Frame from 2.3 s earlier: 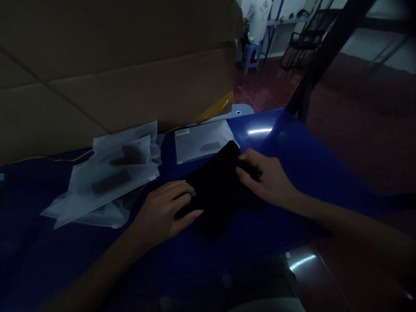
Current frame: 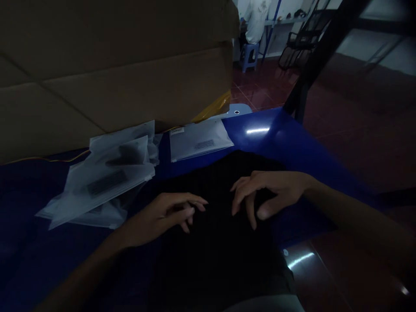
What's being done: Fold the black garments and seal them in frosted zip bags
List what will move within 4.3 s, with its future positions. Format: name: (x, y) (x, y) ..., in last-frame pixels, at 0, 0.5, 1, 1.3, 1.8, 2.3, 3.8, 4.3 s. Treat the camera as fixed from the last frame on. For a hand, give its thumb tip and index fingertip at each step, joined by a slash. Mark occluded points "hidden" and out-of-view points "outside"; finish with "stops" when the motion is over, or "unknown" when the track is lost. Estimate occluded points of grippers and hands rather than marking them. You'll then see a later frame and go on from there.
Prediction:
black garment: (216, 212) (218, 201) (218, 201) (218, 200) (217, 197) (217, 196) (214, 190) (215, 186)
left hand: (195, 209)/(208, 204) (199, 223)/(203, 181) (193, 220)/(197, 179) (192, 219)/(196, 178) (201, 225)/(204, 183) (200, 218)/(206, 182) (190, 228)/(193, 232) (184, 234)/(189, 230)
right hand: (256, 223)/(233, 219) (241, 186)/(224, 166) (252, 185)/(229, 166) (257, 209)/(225, 168) (228, 195)/(216, 165) (230, 177)/(220, 159) (256, 241)/(225, 202) (245, 194)/(236, 199)

